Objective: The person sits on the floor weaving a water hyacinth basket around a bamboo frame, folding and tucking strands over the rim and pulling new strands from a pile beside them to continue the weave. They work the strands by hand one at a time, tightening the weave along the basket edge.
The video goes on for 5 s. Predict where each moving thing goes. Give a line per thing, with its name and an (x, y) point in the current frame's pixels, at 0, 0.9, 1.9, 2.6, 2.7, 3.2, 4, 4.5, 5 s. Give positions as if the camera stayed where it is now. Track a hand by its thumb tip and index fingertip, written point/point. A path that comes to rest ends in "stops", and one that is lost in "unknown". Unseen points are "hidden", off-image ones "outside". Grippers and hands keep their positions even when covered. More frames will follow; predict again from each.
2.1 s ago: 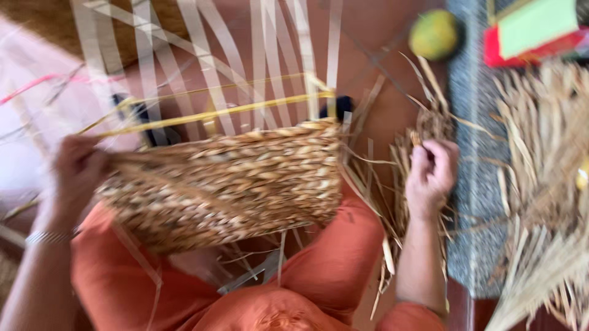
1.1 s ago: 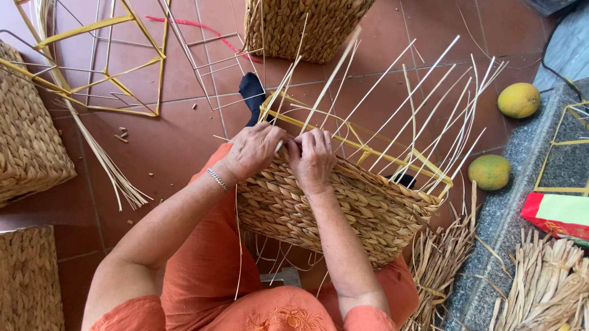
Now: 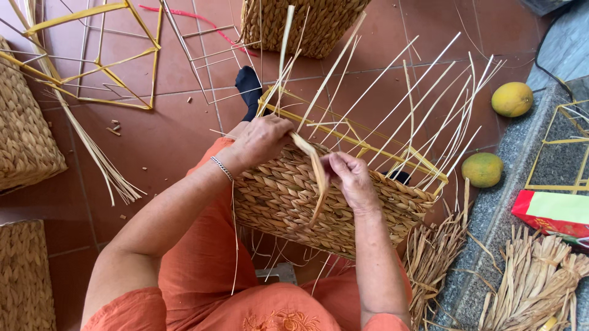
dried water hyacinth strand: (318, 170) (294, 139) (424, 100) (421, 110) (395, 118) (344, 163) (316, 150) (322, 145) (334, 172)
left hand: (291, 137)/(292, 129) (297, 137)/(301, 125) (285, 147)/(286, 141) (297, 126)/(296, 117) (295, 127)/(295, 116) (295, 126)/(299, 106) (297, 140)/(313, 133) (316, 153)/(311, 144) (301, 125)/(305, 125)
right hand: (329, 158)/(319, 160) (310, 140)/(299, 132) (301, 135)/(313, 132) (327, 149)/(326, 146) (312, 169)/(314, 164) (387, 180)/(399, 180) (322, 158)/(326, 152) (328, 142)/(336, 140) (327, 154)/(333, 150)

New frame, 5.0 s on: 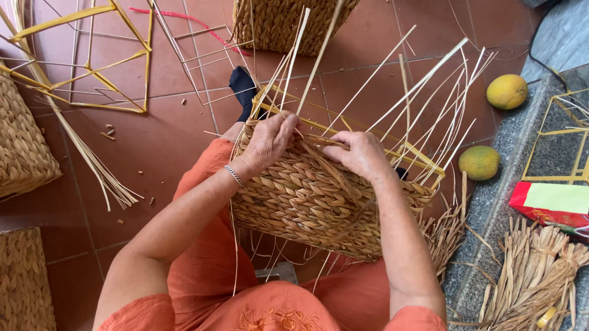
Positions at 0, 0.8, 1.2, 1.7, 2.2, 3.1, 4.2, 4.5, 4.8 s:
dried water hyacinth strand: (331, 170) (335, 178) (325, 162) (329, 159) (332, 140) (346, 141) hidden hidden hidden
left hand: (297, 123)/(301, 123) (303, 130)/(303, 114) (307, 137)/(307, 136) (307, 149)/(320, 132) (312, 139)/(318, 136) (311, 138)/(318, 126) (304, 152)/(309, 133) (296, 147)/(308, 138) (302, 144)/(306, 139)
right hand: (324, 152)/(330, 148) (362, 168)/(370, 178) (320, 168)/(333, 164) (330, 173)/(333, 166) (335, 139)/(344, 136) (369, 148)/(383, 132) (411, 174)/(421, 175) (325, 153)/(338, 151) (315, 145)/(331, 152)

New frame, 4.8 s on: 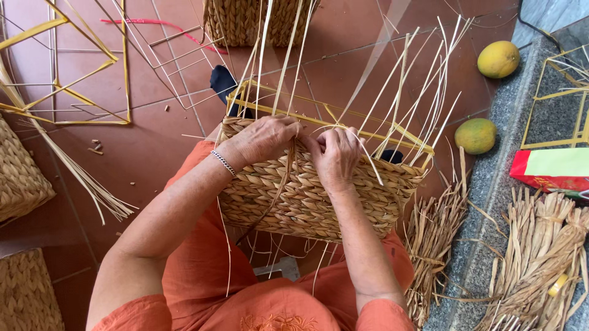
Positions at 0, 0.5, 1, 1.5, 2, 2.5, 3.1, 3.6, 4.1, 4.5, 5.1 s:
partly woven basket on yellow frame: (315, 178) (313, 180) (315, 178) (313, 178) (313, 180) (310, 179) (305, 180) (270, 171) (230, 173) (225, 177) (224, 175)
dried water hyacinth strand: hidden hidden hidden hidden hidden hidden hidden hidden (357, 212) (366, 195) (377, 213)
left hand: (289, 137)/(293, 131) (297, 126)/(299, 123) (296, 129)/(300, 118) (299, 144)/(312, 131) (304, 140)/(317, 134) (303, 137)/(314, 111) (295, 126)/(295, 125) (243, 122)/(239, 120) (170, 110)/(169, 110) (159, 107)/(159, 110) (159, 105)/(159, 108)
right hand: (303, 137)/(320, 141) (307, 148)/(325, 146) (310, 148)/(315, 145) (327, 164)/(331, 153) (347, 143)/(352, 146) (351, 141)/(348, 145) (318, 142)/(334, 145) (418, 215)/(418, 215) (377, 214)/(382, 208) (388, 210)/(387, 213) (418, 263)/(416, 264)

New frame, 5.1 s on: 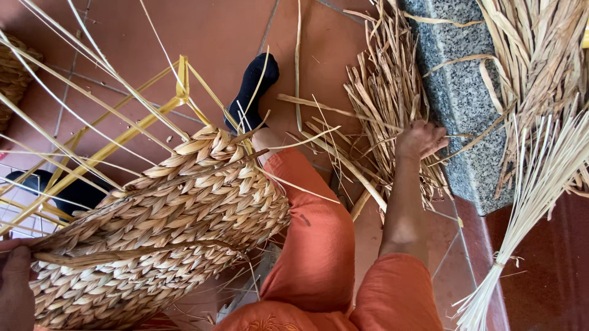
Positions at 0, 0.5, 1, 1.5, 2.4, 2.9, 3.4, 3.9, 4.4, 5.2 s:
partly woven basket on yellow frame: (164, 223) (164, 233) (168, 233) (171, 225) (182, 206) (188, 202) (194, 191) (183, 205) (190, 197) (191, 194)
dried water hyacinth strand: (336, 110) (303, 104) (312, 118) (321, 131) (195, 168) (214, 143) (221, 128) (156, 152) (173, 139) (182, 145)
left hand: (20, 253)/(27, 253) (12, 255)/(20, 253) (21, 251)/(38, 252) (27, 252)/(34, 250) (109, 185)/(102, 183) (136, 207)/(123, 198) (122, 158)/(99, 142) (143, 173)/(138, 149) (149, 159)/(140, 148) (146, 145)/(114, 133)
right hand: (413, 123)/(411, 125) (296, 103)/(301, 94) (327, 111)/(335, 114) (319, 118)/(326, 118) (206, 167)/(198, 166) (143, 173)/(141, 166) (179, 186)/(182, 166) (161, 143)/(159, 138) (186, 121)/(195, 118) (200, 144)/(201, 131)

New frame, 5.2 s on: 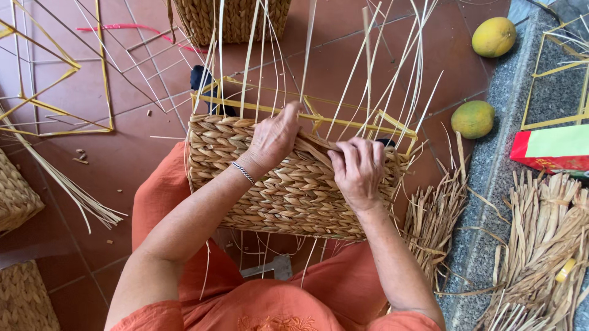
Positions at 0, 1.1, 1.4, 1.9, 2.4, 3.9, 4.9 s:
dried water hyacinth strand: (320, 145) (374, 69) (369, 67) (381, 74) (342, 73) (327, 130) (378, 156)
left hand: (299, 127)/(297, 108) (301, 125)/(301, 112) (305, 127)/(308, 115) (305, 142)/(306, 134) (310, 142)/(311, 134) (210, 108)/(214, 114) (201, 109)/(206, 112)
right hand: (328, 154)/(341, 148) (322, 137)/(318, 132) (324, 128)/(326, 129) (327, 129)/(321, 129) (314, 136)/(316, 129) (328, 130)/(334, 126) (370, 167)/(358, 169)

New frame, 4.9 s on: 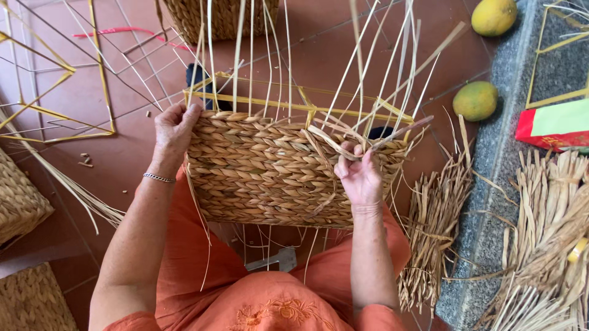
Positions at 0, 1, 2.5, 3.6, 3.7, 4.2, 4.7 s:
partly woven basket on yellow frame: (293, 167) (297, 171) (279, 168) (265, 167) (260, 170) (264, 161) (279, 169)
dried water hyacinth strand: (377, 143) (378, 144) (351, 156) (293, 161) (286, 162) (295, 156) hidden
dried water hyacinth strand: hidden hidden hidden (420, 203) (411, 202) (443, 186) (318, 136)
left hand: (199, 106)/(204, 109) (261, 123)/(265, 121) (325, 127)/(316, 125) (265, 118)/(261, 113) (255, 120)/(253, 113) (270, 123)/(268, 117) (297, 136)/(296, 132)
right hand: (370, 154)/(358, 157) (428, 139)/(420, 140) (350, 134)/(349, 136) (419, 194)/(417, 191) (407, 198)/(407, 191) (439, 175)/(449, 172) (325, 141)/(330, 134)

